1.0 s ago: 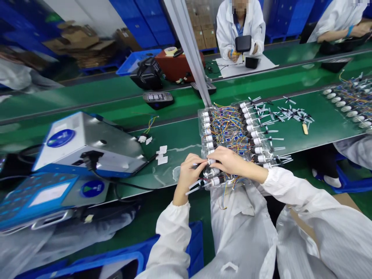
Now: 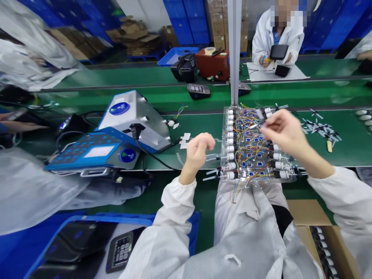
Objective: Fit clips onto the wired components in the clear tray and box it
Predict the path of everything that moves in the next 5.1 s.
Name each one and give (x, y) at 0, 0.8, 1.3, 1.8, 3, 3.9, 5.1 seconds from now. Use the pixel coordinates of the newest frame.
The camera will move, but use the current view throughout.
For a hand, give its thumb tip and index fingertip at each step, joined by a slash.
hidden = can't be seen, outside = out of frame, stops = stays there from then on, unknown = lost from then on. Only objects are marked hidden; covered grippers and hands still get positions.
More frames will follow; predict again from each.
black clip with translucent tubes: (261, 123) (223, 138) (218, 144) (218, 147) (219, 148) (216, 150) (216, 150)
black clip with translucent tubes: hidden hidden hidden hidden hidden (321, 123) (224, 134)
left hand: (206, 140)/(210, 148) (222, 137)/(223, 132) (226, 143)/(226, 142) (225, 144)/(225, 145) (227, 146)/(227, 147) (214, 140)/(217, 137) (227, 134)/(227, 134)
right hand: (263, 131)/(272, 125) (232, 150)/(227, 149) (231, 145)/(230, 139) (230, 146)/(227, 142) (230, 147)/(227, 145) (325, 123)/(321, 123) (231, 143)/(228, 140)

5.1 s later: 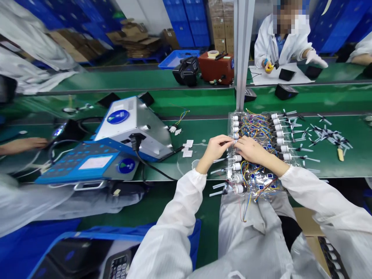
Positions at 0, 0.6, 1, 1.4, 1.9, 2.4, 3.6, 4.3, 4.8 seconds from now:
black clip with translucent tubes: (230, 143) (229, 144) (229, 147) (230, 148) (230, 149) (226, 149) (227, 149) (227, 149) (231, 150)
left hand: (233, 143)/(234, 142) (232, 146)/(235, 145) (232, 147)/(234, 147) (232, 148)/(235, 147) (233, 150)/(236, 150) (233, 149)/(233, 148) (234, 149)/(234, 149) (234, 151)/(232, 151) (229, 148)/(230, 150)
right hand: (237, 152)/(234, 149) (238, 146)/(236, 142) (238, 147)/(236, 144) (238, 148)/(235, 145) (238, 149)/(235, 147) (238, 149)/(235, 147) (238, 149)/(234, 146) (237, 152)/(233, 150) (290, 131)/(286, 128)

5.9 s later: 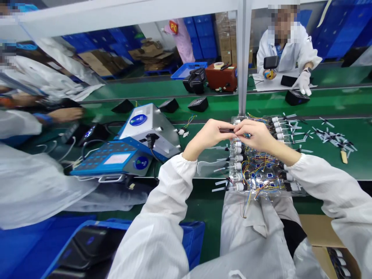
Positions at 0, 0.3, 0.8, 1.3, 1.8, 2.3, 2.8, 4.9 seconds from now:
black clip with translucent tubes: (229, 130) (227, 132) (226, 139) (226, 140) (228, 142) (226, 141) (228, 143) (225, 144)
left hand: (237, 136)/(238, 130) (228, 133)/(228, 131) (233, 139)/(234, 136) (233, 139)/(232, 139) (234, 141)/(234, 142) (234, 141)/(233, 141) (235, 143)/(234, 143) (221, 118)/(222, 121)
right hand: (236, 136)/(236, 136) (237, 141)/(234, 143) (238, 142)/(234, 140) (236, 141)/(233, 137) (236, 142)/(233, 139) (236, 143)/(233, 140) (236, 143)/(233, 141) (318, 136)/(320, 136)

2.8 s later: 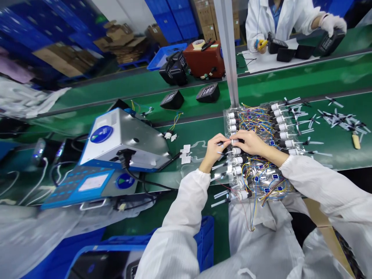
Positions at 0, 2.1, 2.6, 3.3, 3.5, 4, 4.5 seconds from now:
black clip with translucent tubes: hidden (324, 117) (224, 122) (222, 126) stops
left hand: (231, 142)/(230, 142) (210, 115)/(211, 118) (226, 130)/(224, 115) (227, 125)/(228, 123) stops
right hand: (233, 143)/(228, 141) (329, 122)/(331, 122) (226, 121)/(225, 122) (235, 136)/(232, 135) (234, 132)/(231, 129) (232, 132)/(231, 125) (231, 133)/(229, 128)

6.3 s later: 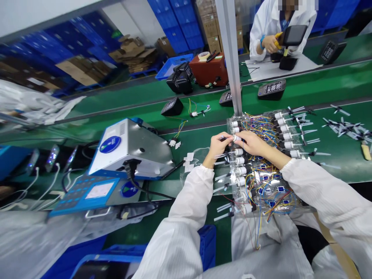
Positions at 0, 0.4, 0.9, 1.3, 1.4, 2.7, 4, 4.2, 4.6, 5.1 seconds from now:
black clip with translucent tubes: (226, 139) (224, 137) (224, 138) (224, 139) (225, 140) (223, 146) stops
black clip with translucent tubes: hidden hidden hidden hidden hidden (305, 127) (227, 132) (226, 133) (223, 134) (222, 135)
left hand: (234, 138)/(233, 139) (233, 138)/(233, 137) (232, 138)/(232, 138) (233, 139)/(233, 139) (233, 139)/(233, 140) (214, 127)/(219, 126) (229, 134)/(222, 127) stops
right hand: (235, 142)/(234, 141) (235, 141)/(233, 140) (235, 142)/(234, 140) (235, 142)/(234, 141) (235, 142)/(234, 142) (303, 129)/(307, 131) (237, 137)/(233, 136) (237, 138)/(234, 136) (234, 136)/(232, 130) (232, 136)/(230, 132)

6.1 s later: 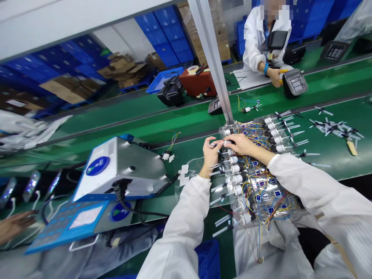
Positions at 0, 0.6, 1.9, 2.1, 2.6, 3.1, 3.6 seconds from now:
black clip with translucent tubes: hidden hidden hidden hidden hidden (316, 123) (240, 124)
left hand: (223, 143)/(215, 139) (224, 144)/(217, 139) (224, 147)/(219, 142) (226, 146)/(221, 143) (207, 138)/(213, 144) (201, 141)/(202, 147) (228, 136)/(229, 116)
right hand: (225, 145)/(223, 142) (225, 146)/(223, 143) (225, 148)/(223, 144) (226, 147)/(223, 145) (285, 109)/(286, 112) (315, 125)/(321, 130) (250, 127)/(256, 130)

